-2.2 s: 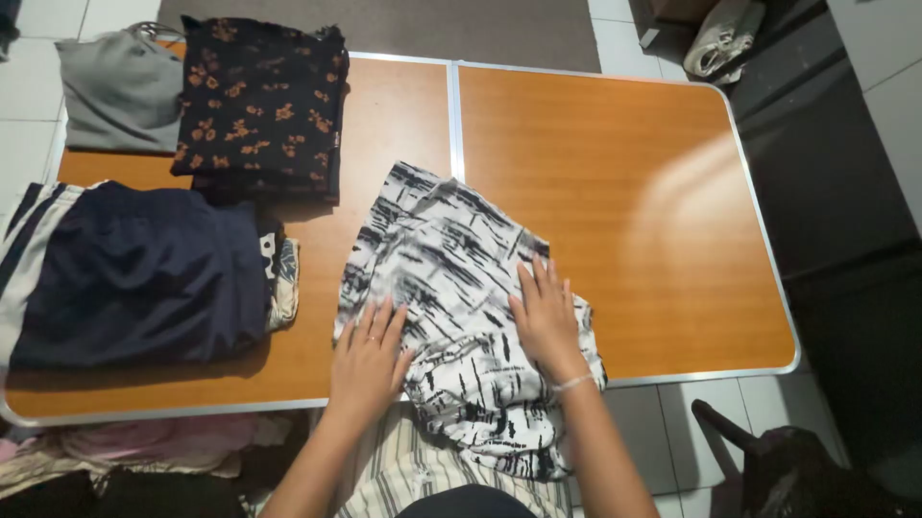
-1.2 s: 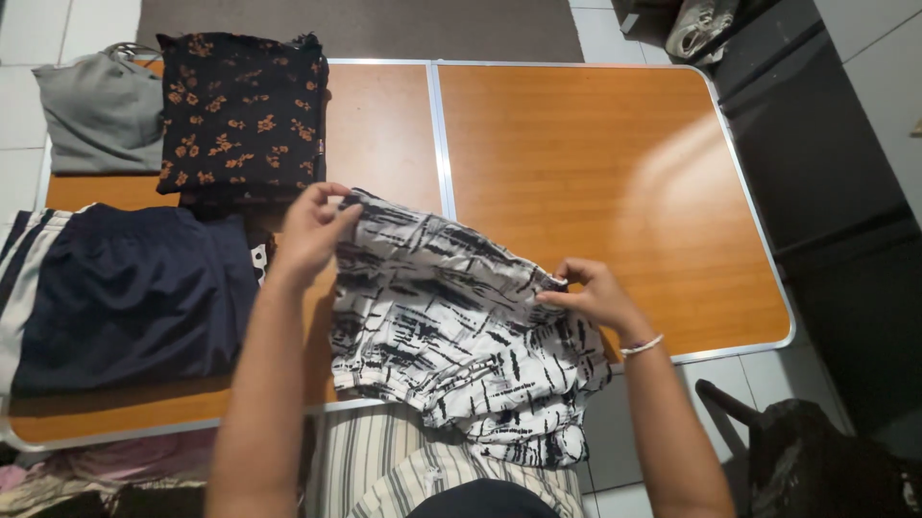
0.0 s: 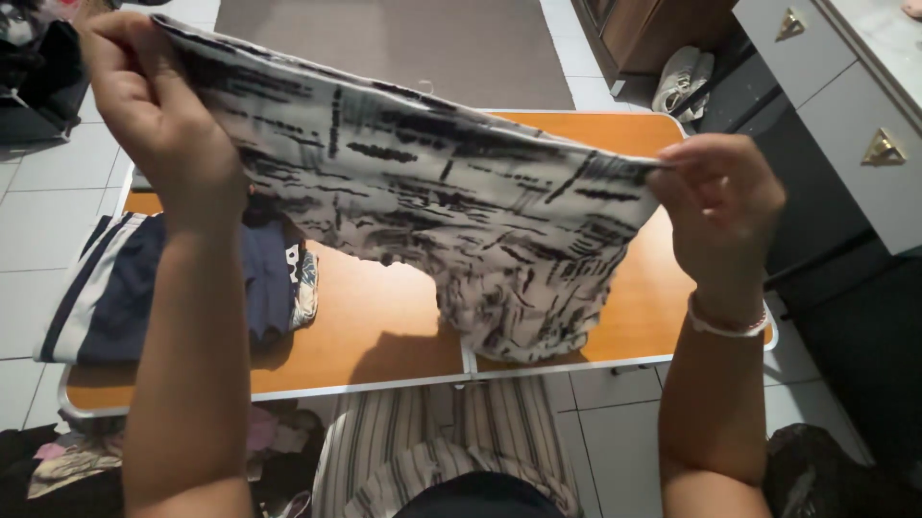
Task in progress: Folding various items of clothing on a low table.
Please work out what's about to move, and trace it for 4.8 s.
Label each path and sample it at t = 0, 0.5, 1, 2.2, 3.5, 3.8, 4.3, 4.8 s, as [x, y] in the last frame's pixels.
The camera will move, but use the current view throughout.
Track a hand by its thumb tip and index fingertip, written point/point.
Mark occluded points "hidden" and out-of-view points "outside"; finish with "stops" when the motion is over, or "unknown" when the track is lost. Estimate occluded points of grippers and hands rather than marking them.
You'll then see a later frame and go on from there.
black-and-white patterned shorts: [447, 209] [406, 199] [401, 271] [455, 281] [442, 288] stops
left hand: [153, 28]/[174, 55] [52, 19]/[63, 15] outside [464, 264]/[451, 232] [403, 261]/[373, 230] [402, 249]/[390, 226] [406, 244]/[381, 216] [414, 246]/[399, 217]
right hand: [650, 173]/[659, 160] [603, 217]/[634, 204] [581, 245]/[589, 217] [487, 245]/[481, 225] [444, 189]/[456, 159] [413, 215]/[405, 194] [419, 187]/[420, 160] [419, 187]/[427, 153]

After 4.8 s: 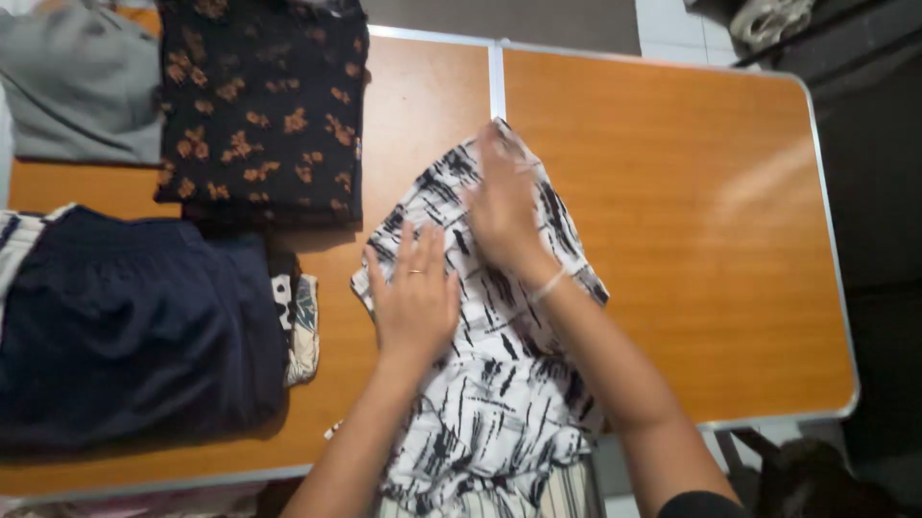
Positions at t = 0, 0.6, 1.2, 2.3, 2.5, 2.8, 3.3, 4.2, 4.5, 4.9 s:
black-and-white patterned shorts: [483, 328] [483, 328] [483, 328] [475, 313] [476, 302] [475, 308] [477, 319] stops
left hand: [455, 276]/[435, 231] [477, 301]/[441, 248] [434, 283]/[402, 241] [444, 269]/[419, 224] [448, 273]/[428, 222] [443, 264]/[418, 212] [451, 256]/[429, 205] [504, 281]/[496, 235] [505, 283]/[496, 239] [506, 294]/[493, 254]
right hand: [468, 191]/[483, 139] [555, 255]/[570, 212] [414, 255]/[396, 215] [484, 112]/[493, 116] [514, 85]/[525, 84] [501, 108]/[515, 96] [414, 236]/[404, 193] [510, 281]/[513, 238] [557, 302]/[559, 259] [611, 282]/[637, 243]

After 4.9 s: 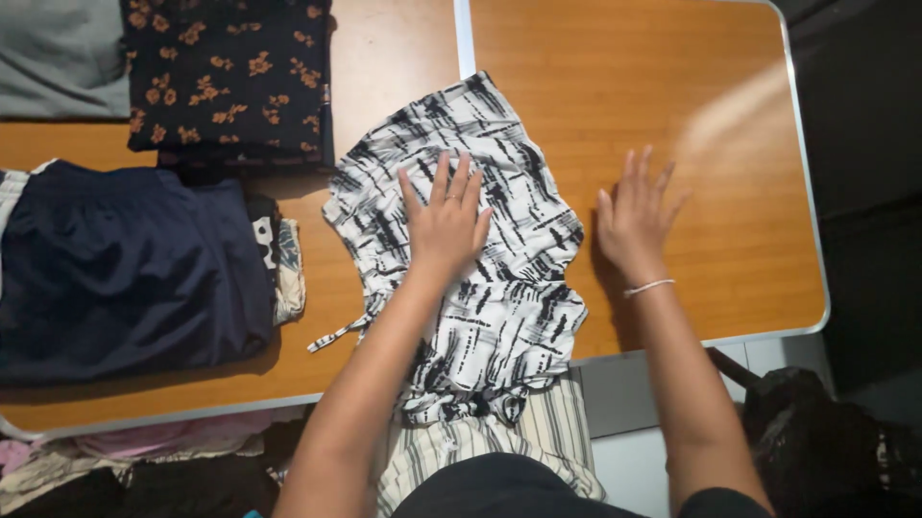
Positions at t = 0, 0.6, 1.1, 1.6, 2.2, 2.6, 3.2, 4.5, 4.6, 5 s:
black-and-white patterned shorts: [461, 256] [461, 256] [461, 256] [461, 256] [461, 228] [480, 188] [464, 194] [480, 207] [479, 205] [479, 192]
left hand: [488, 211]/[475, 173] [479, 224]/[451, 175] [441, 195]/[415, 148] [435, 196]/[415, 149] [495, 220]/[479, 176] [470, 164]/[458, 124] [475, 290]/[458, 222] [558, 184]/[552, 138] [556, 179]/[552, 132] [525, 262]/[515, 223]
right hand: [593, 196]/[620, 155] [534, 189]/[552, 144] [443, 133]/[440, 82] [483, 111]/[506, 55] [527, 169]/[525, 127] [517, 78]/[514, 22] [547, 264]/[558, 216] [577, 217]/[593, 175] [579, 217]/[594, 175] [548, 244]/[557, 208]

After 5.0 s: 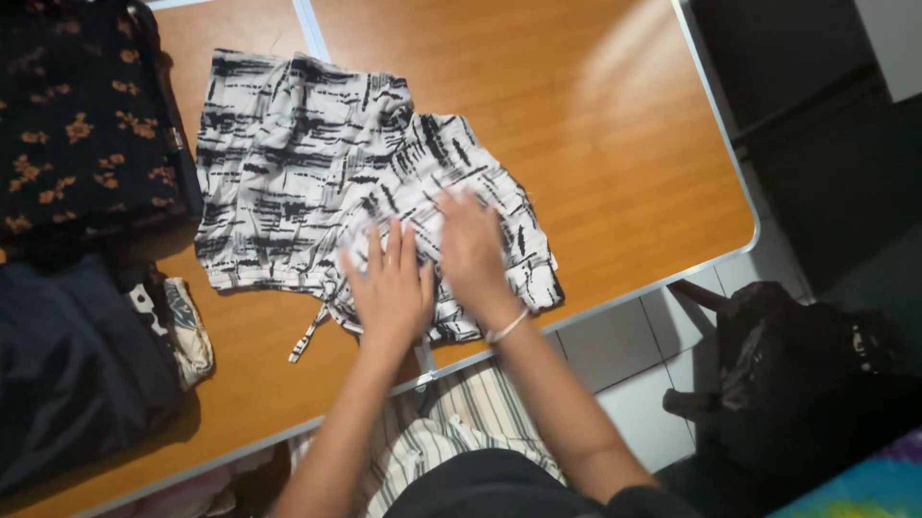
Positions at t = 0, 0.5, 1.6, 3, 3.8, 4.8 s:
black-and-white patterned shorts: [369, 201] [359, 208] [370, 229] [371, 318] [347, 329] [268, 125]
left hand: [426, 263]/[406, 226] [425, 279]/[395, 235] [410, 386]/[390, 355] [361, 447]/[354, 442] [323, 448]/[297, 440] [27, 246]/outside
right hand: [444, 239]/[443, 200] [511, 267]/[531, 224] [532, 327]/[568, 307] [371, 195]/[366, 183] [257, 234]/[248, 219] [604, 68]/[601, 45]

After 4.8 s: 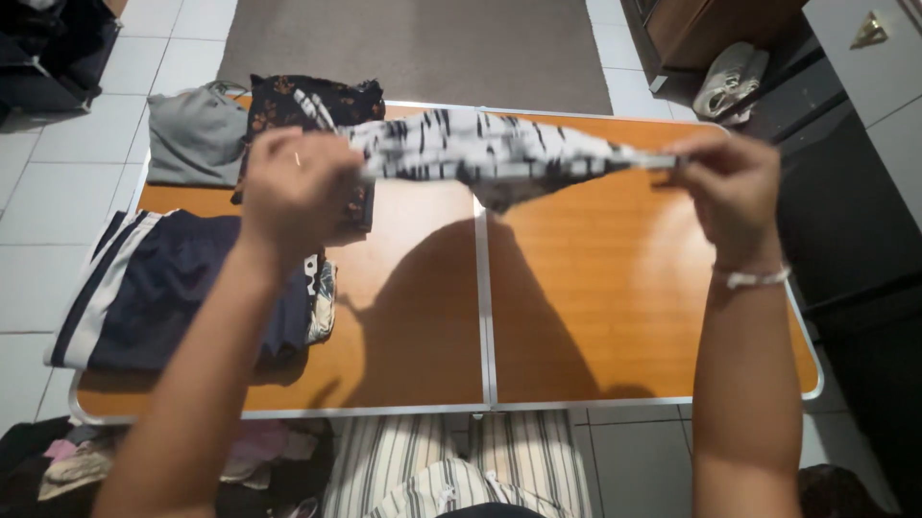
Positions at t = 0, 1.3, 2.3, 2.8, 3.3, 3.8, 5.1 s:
black-and-white patterned shorts: [490, 152] [486, 299] [494, 293] stops
left hand: [361, 179]/[355, 169] [477, 286]/[468, 248] [496, 217]/[496, 189] [508, 209]/[507, 178] [508, 209]/[507, 181] [508, 234]/[507, 206] [473, 299]/[466, 270]
right hand: [672, 168]/[671, 155] [503, 207]/[520, 175] [507, 222]/[526, 197] [486, 199]/[493, 174] [518, 207]/[528, 183] [535, 218]/[542, 189] [521, 284]/[540, 254]

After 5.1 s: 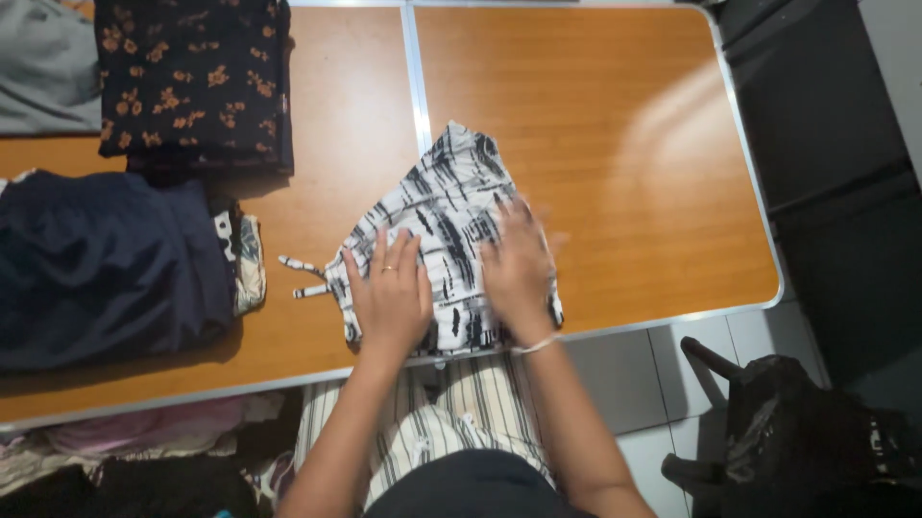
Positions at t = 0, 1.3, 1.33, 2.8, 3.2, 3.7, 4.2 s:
black-and-white patterned shorts: [451, 256] [470, 275] [470, 273] [447, 250] [456, 244] [444, 244] [443, 265]
left hand: [426, 270]/[414, 235] [390, 307]/[372, 271] [392, 307]/[370, 269] [458, 159]/[446, 118] [447, 217]/[442, 181] [432, 243]/[405, 205] [362, 371]/[383, 323]
right hand: [480, 247]/[501, 208] [371, 278]/[357, 240] [370, 275]/[356, 236] [473, 147]/[511, 115] [474, 247]/[489, 209] [527, 215]/[529, 173] [492, 392]/[480, 337]

